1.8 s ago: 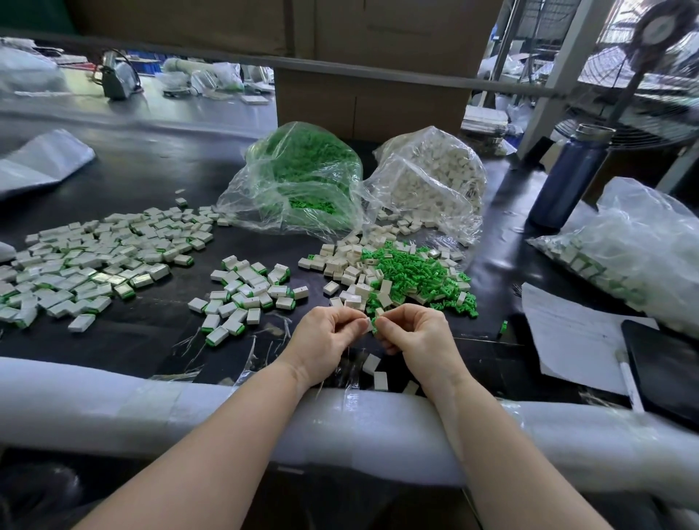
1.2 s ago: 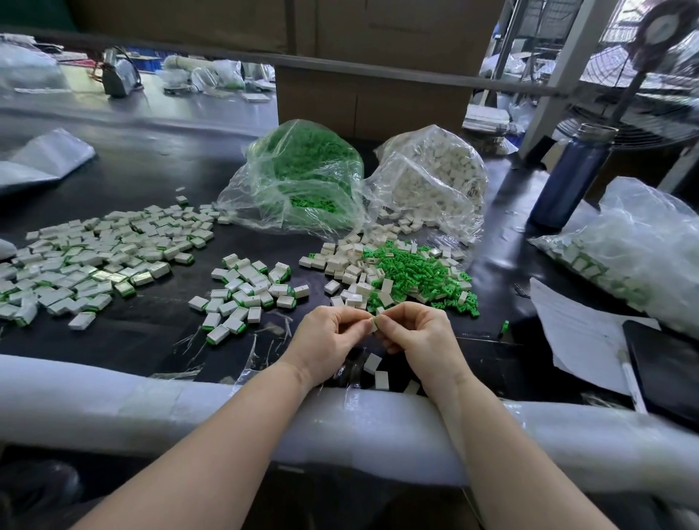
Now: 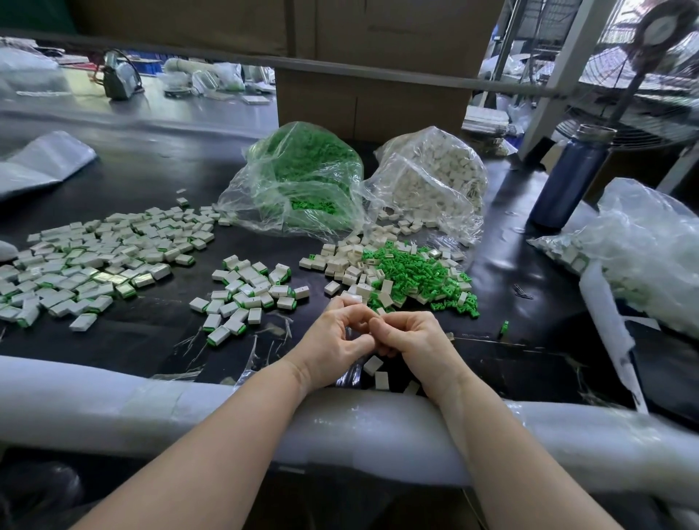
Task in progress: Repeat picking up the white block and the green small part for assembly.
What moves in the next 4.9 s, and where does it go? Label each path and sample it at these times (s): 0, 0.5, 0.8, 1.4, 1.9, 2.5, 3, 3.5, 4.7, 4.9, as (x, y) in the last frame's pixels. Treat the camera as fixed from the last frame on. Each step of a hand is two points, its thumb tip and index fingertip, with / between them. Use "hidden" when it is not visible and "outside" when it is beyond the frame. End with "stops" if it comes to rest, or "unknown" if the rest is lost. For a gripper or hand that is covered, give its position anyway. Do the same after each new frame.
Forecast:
left hand: (372, 337)/(385, 330) (373, 339)/(385, 332) (375, 338)/(386, 332) (373, 339)/(384, 331) (375, 340)/(386, 333) (374, 340)/(386, 333) (374, 336)/(384, 331) (373, 326)/(378, 319) (323, 305)/(311, 277) (338, 310)/(337, 284)
right hand: (367, 322)/(358, 332) (367, 326)/(361, 336) (367, 325)/(359, 333) (367, 327)/(360, 335) (369, 327)/(363, 338) (367, 330)/(365, 341) (366, 320)/(360, 334) (370, 322)/(374, 323) (389, 321)/(385, 321) (384, 320)/(373, 314)

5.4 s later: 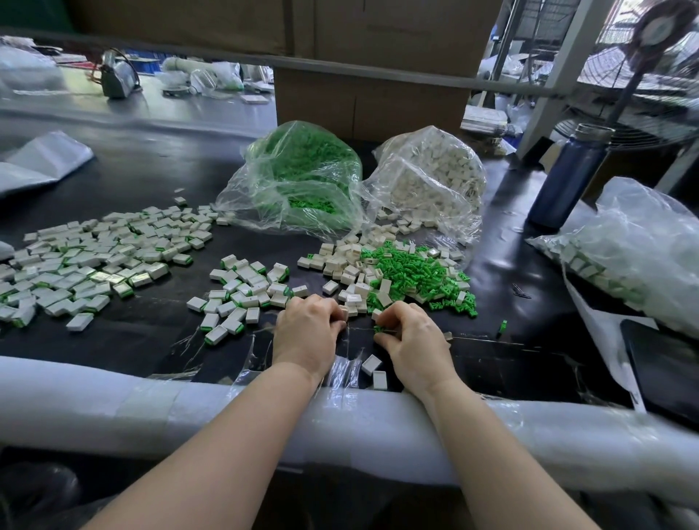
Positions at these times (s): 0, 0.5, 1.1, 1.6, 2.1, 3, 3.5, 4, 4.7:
white block: (342, 311) (348, 313) (367, 323) (368, 325) (368, 337) (368, 330) (368, 323) (363, 323) hidden
left hand: (342, 310)/(341, 309) (351, 312)/(354, 307) (369, 329)/(374, 321) (368, 328)/(373, 322) (368, 333)/(375, 330) (368, 327)/(371, 327) (372, 324)/(382, 319) (367, 322)/(374, 317) (372, 336)/(382, 330)
right hand: (375, 330)/(376, 320) (376, 325)/(380, 319) (374, 317)/(375, 316) (372, 321)/(370, 321) (370, 334)/(375, 321) (371, 323)/(373, 329) (366, 320)/(374, 324) (367, 309)/(361, 311) (365, 321)/(357, 338)

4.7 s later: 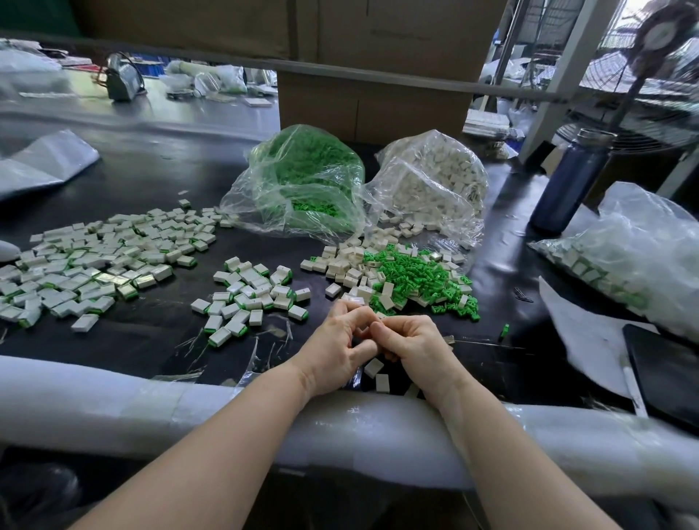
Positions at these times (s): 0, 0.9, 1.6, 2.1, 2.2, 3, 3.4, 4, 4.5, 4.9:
white block: hidden hidden (367, 327) (319, 312) (317, 312) (305, 312) stops
small green part: hidden (377, 329) (371, 326) (324, 311) hidden hidden hidden hidden hidden hidden
white block: hidden hidden hidden (354, 313) (354, 313) (353, 324) (353, 330) (355, 331) (354, 319) (366, 324)
small green part: hidden hidden hidden hidden hidden hidden hidden (388, 327) (380, 319) (373, 325)
left hand: (375, 339)/(385, 333) (377, 331)/(378, 329) (372, 324)/(371, 325) (322, 306)/(320, 286) (327, 312)/(318, 290) (365, 320)/(367, 293) (367, 324)/(366, 319) (362, 332)/(364, 320) (360, 321)/(365, 311) (364, 324)/(371, 318)
right hand: (368, 324)/(360, 341) (373, 310)/(360, 327) (372, 318)/(375, 324) (401, 313)/(401, 319) (402, 314)/(401, 319) (397, 321)/(385, 302) (391, 324)/(388, 315) (390, 326)/(391, 322) (379, 323)/(379, 319) (371, 328)/(372, 323)

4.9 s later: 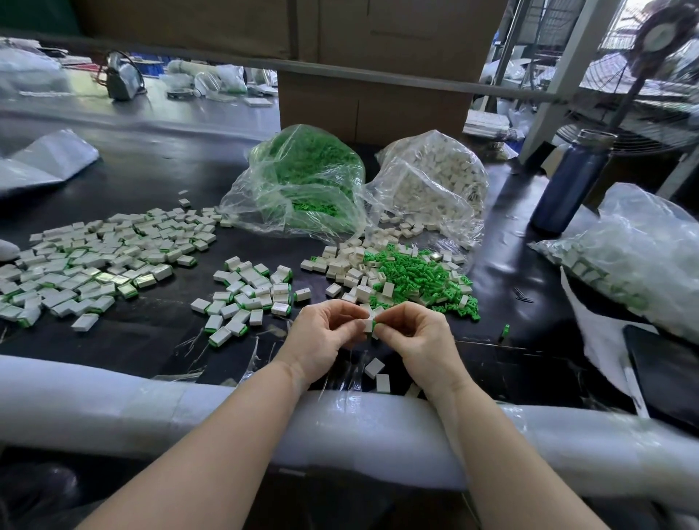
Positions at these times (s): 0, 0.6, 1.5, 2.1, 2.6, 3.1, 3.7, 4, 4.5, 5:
white block: (367, 325) (370, 339) (368, 325) (368, 336) (371, 326) (365, 328) hidden hidden hidden hidden
left hand: (365, 324)/(372, 318) (366, 334)/(377, 334) (366, 316)/(371, 321) (370, 329)/(378, 332) (375, 326)/(388, 318) (366, 330)/(376, 330) (372, 335)/(387, 328) (377, 337)/(388, 329) (378, 343)/(390, 333) (379, 343)/(393, 332)
right hand: (372, 328)/(372, 323) (369, 340)/(377, 331) (372, 324)/(374, 329) (366, 333)/(371, 342) (373, 325)/(376, 325) (371, 327)/(368, 328) (365, 323)/(357, 330) (366, 323)/(354, 330) (368, 327)/(359, 340) (367, 327)/(356, 340)

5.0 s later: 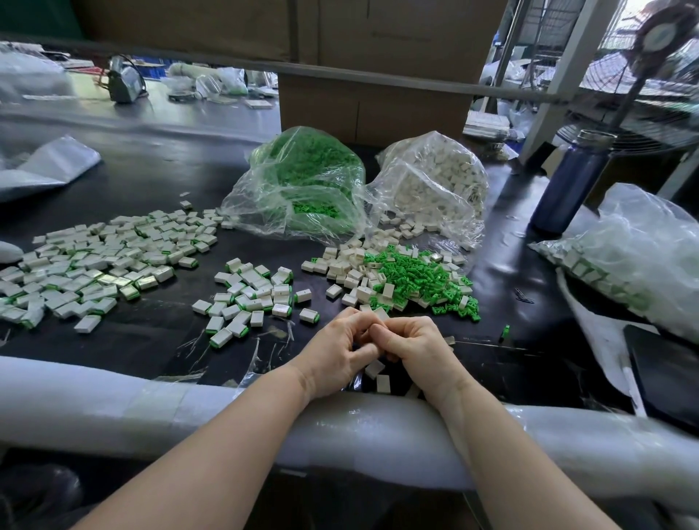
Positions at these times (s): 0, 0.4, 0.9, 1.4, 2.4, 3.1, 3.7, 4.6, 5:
white block: hidden hidden hidden hidden (369, 329) (338, 319) (312, 311) stops
left hand: (379, 344)/(393, 333) (378, 343)/(393, 333) (385, 346)/(394, 334) (377, 347)/(394, 334) (372, 327)/(375, 322) (339, 315)/(325, 293) (376, 328)/(380, 304) (366, 322)/(376, 319) (365, 327)/(374, 322)
right hand: (367, 328)/(357, 340) (366, 324)/(359, 341) (369, 328)/(363, 344) (368, 328)/(363, 345) (374, 323)/(377, 326) (409, 327)/(383, 293) (390, 323)/(393, 317) (379, 325)/(379, 311) (376, 327)/(375, 324)

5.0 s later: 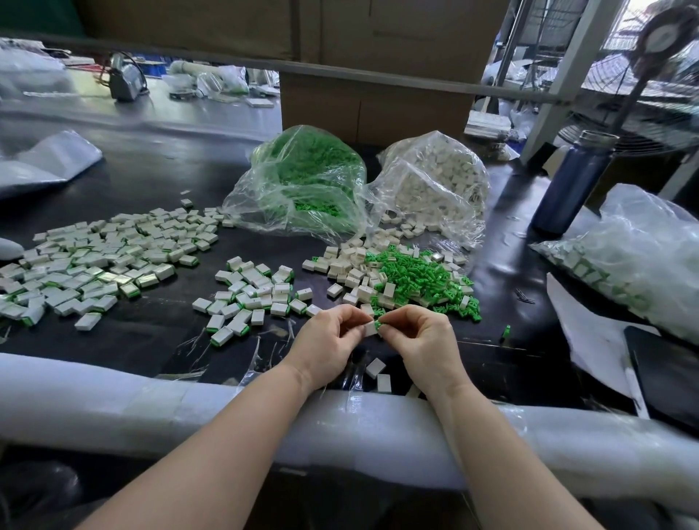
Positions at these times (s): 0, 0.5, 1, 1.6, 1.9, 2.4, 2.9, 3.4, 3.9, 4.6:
white block: (369, 328) (369, 332) (369, 332) (372, 344) (373, 346) (374, 348) (370, 327) (371, 326) (377, 321) (378, 329)
left hand: (366, 326)/(375, 321) (370, 329)/(377, 326) (368, 329)/(376, 326) (372, 342)/(380, 341) (373, 343)/(380, 344) (373, 345)/(379, 345) (375, 337)/(378, 319) (371, 323)/(373, 322) (375, 316)/(378, 314) (373, 322)/(381, 323)
right hand: (377, 327)/(376, 324) (374, 332)/(375, 327) (372, 331)/(373, 330) (370, 345)/(379, 336) (371, 347)/(379, 338) (373, 350)/(380, 341) (379, 327)/(381, 325) (374, 324)/(372, 326) (382, 315)/(382, 317) (378, 321)/(377, 329)

